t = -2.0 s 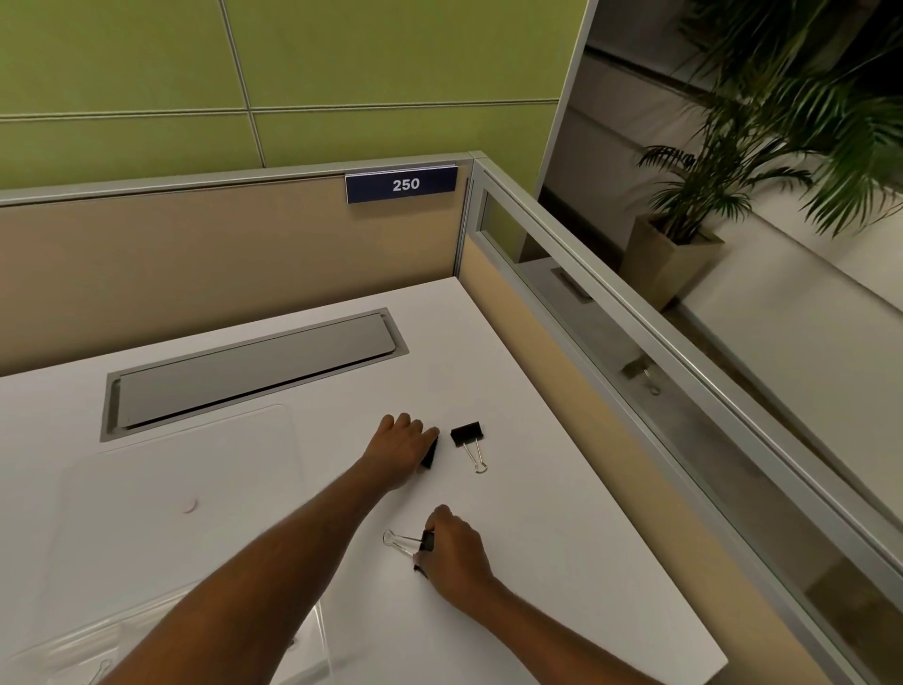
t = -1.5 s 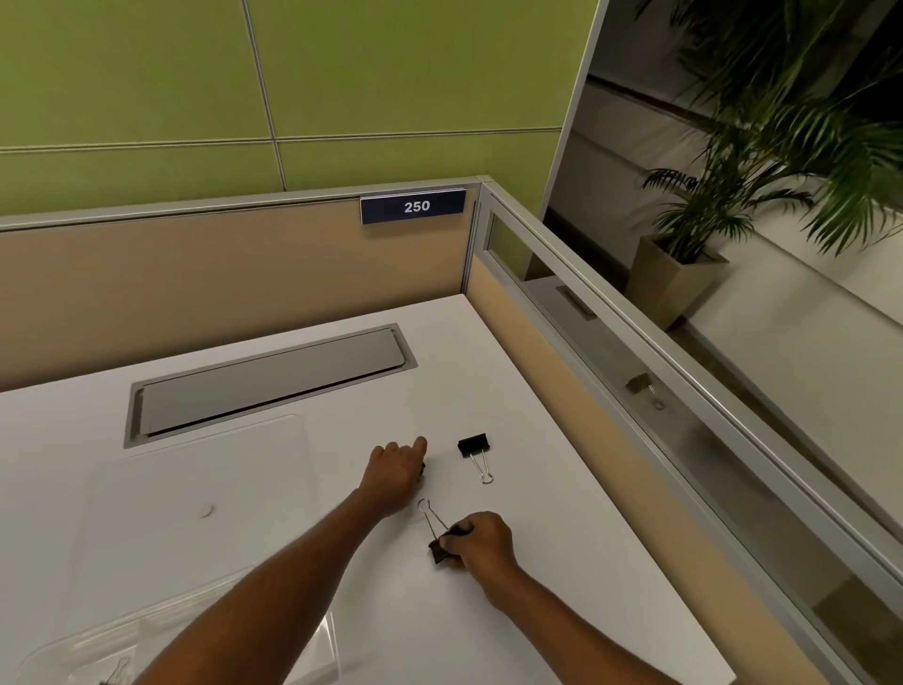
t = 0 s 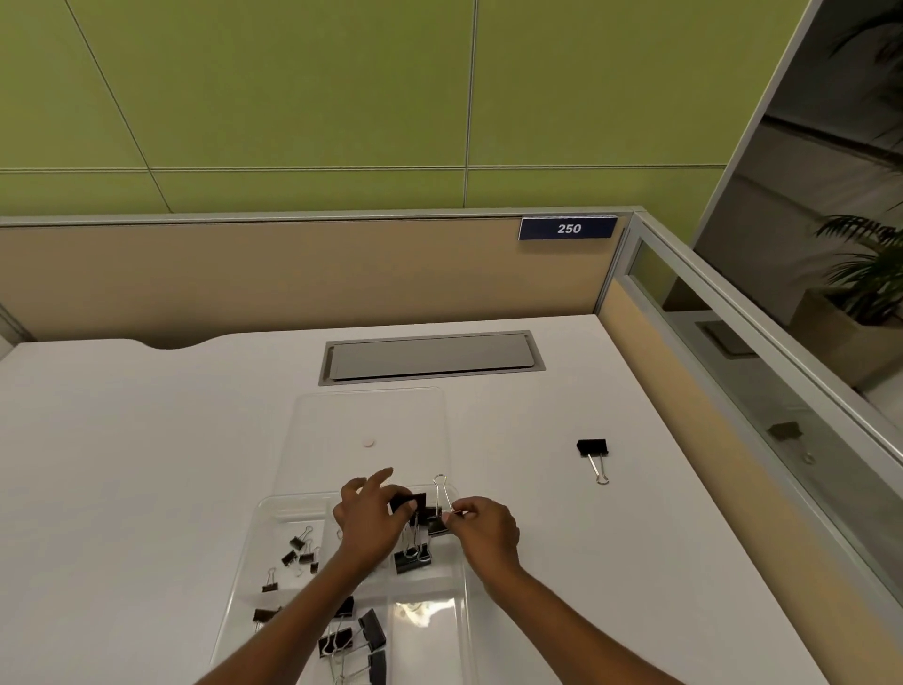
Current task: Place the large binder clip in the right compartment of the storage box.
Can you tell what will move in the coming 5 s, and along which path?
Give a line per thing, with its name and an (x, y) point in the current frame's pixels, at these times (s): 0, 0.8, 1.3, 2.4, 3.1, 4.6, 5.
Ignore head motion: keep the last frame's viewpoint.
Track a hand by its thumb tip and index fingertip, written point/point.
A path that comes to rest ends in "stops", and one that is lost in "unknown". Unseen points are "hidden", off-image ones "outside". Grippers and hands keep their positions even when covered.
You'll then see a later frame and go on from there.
large black binder clip: (411, 506) (408, 532) (412, 537) hidden hidden hidden hidden
large black binder clip: (593, 449) (593, 449) (593, 449) (593, 449) (593, 448) (538, 455) (475, 480)
left hand: (412, 499)/(413, 496) (401, 519)/(402, 501) (409, 521)/(414, 509) (472, 480)/(461, 480) (569, 457)/(560, 420) (498, 451)/(493, 417) (439, 469)/(433, 434)
right hand: (439, 515)/(446, 510) (437, 525)/(442, 513) (428, 554)/(432, 539) (505, 513)/(505, 510) (591, 455)/(601, 448) (533, 458)/(535, 452) (468, 480)/(470, 471)

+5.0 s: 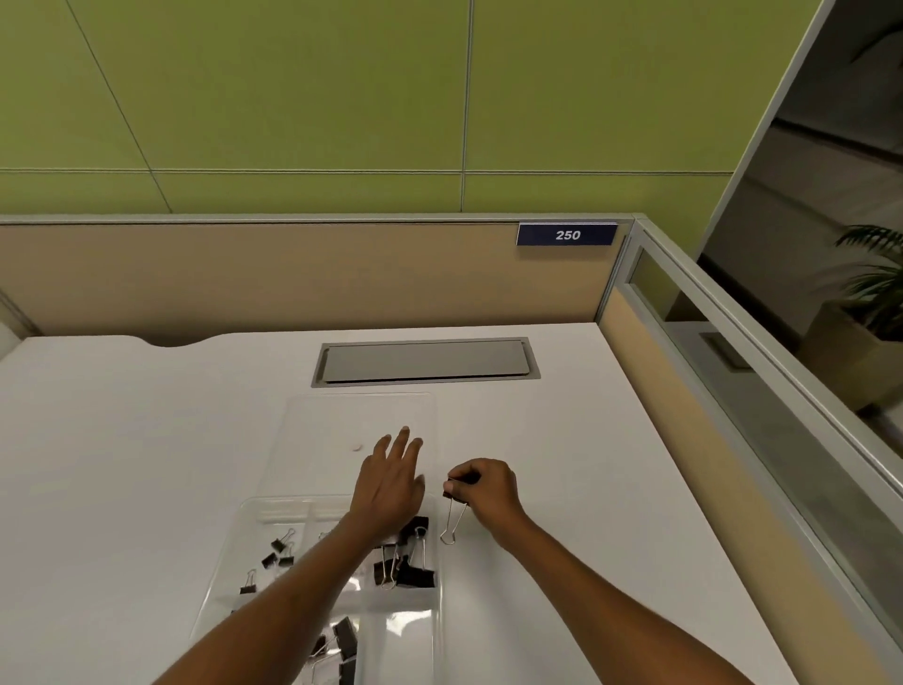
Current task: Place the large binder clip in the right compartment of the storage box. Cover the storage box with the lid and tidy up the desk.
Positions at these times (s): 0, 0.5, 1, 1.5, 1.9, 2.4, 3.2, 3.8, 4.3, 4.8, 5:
large black binder clip: (457, 489) (401, 521) (381, 542) (378, 533) stops
clear plastic lid with orange dot: (356, 448) (356, 448) (356, 448) (356, 448) (356, 448) (356, 448) (354, 444) (349, 412) (334, 396) (315, 450) (315, 472)
left hand: (420, 476)/(416, 440) (367, 494)/(362, 460) (323, 504)/(320, 468) (308, 483)/(304, 451) (315, 449)/(309, 425) (328, 409)/(313, 400) (298, 421)/(275, 432) (285, 384)/(268, 387) (195, 351)/(255, 373) (224, 423)/(249, 443) (235, 465)/(228, 454)
right hand: (447, 489)/(450, 480) (384, 511)/(386, 505) (382, 515)/(387, 501) (378, 467)/(391, 458) (395, 431)/(411, 426) (402, 409)/(427, 397) (399, 422)/(434, 430) (407, 381)/(437, 398) (449, 369)/(425, 375) (416, 469)/(420, 418) (397, 466)/(417, 445)

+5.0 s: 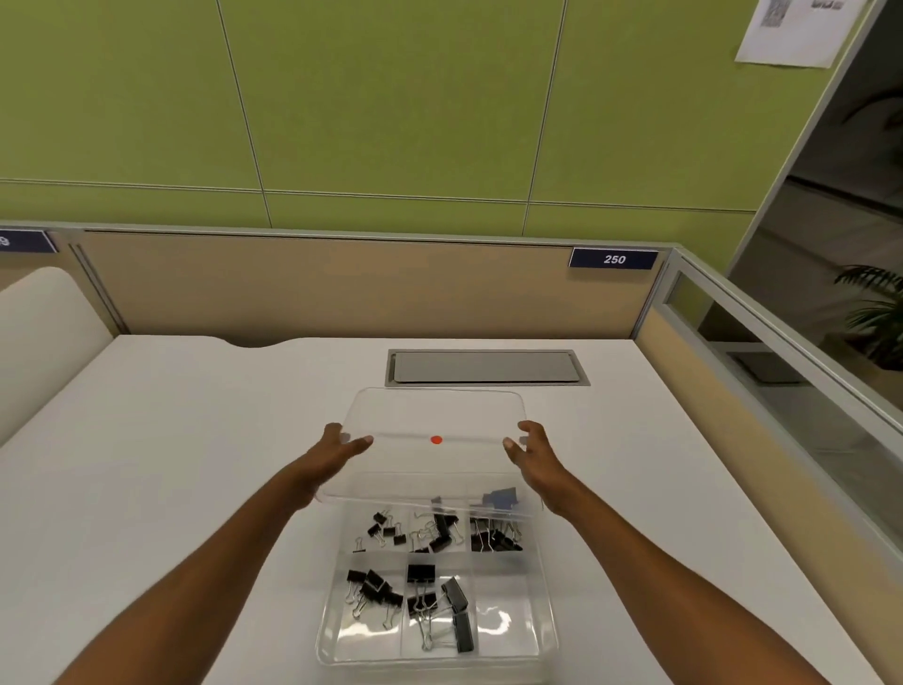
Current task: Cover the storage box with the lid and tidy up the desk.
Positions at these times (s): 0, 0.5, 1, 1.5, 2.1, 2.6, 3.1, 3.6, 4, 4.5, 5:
clear plastic lid with orange dot: (436, 443) (443, 511) (439, 524) (442, 528) (444, 539) (444, 538) (442, 523) stops
left hand: (373, 433)/(352, 430) (384, 530)/(343, 502) (371, 545)/(351, 521) (380, 558)/(361, 539) (403, 508)/(359, 478) (410, 497)/(370, 465) (413, 482)/(378, 448) (405, 510)/(367, 471) (405, 549)/(365, 509) (409, 554)/(369, 507) (411, 554)/(360, 502)
right hand: (505, 441)/(515, 427) (501, 498)/(522, 474) (493, 512)/(522, 493) (492, 508)/(517, 492) (480, 500)/(501, 467) (475, 495)/(492, 464) (471, 486)/(494, 451) (472, 519)/(493, 475) (484, 553)/(497, 506) (481, 549)/(497, 507) (483, 546)/(515, 495)

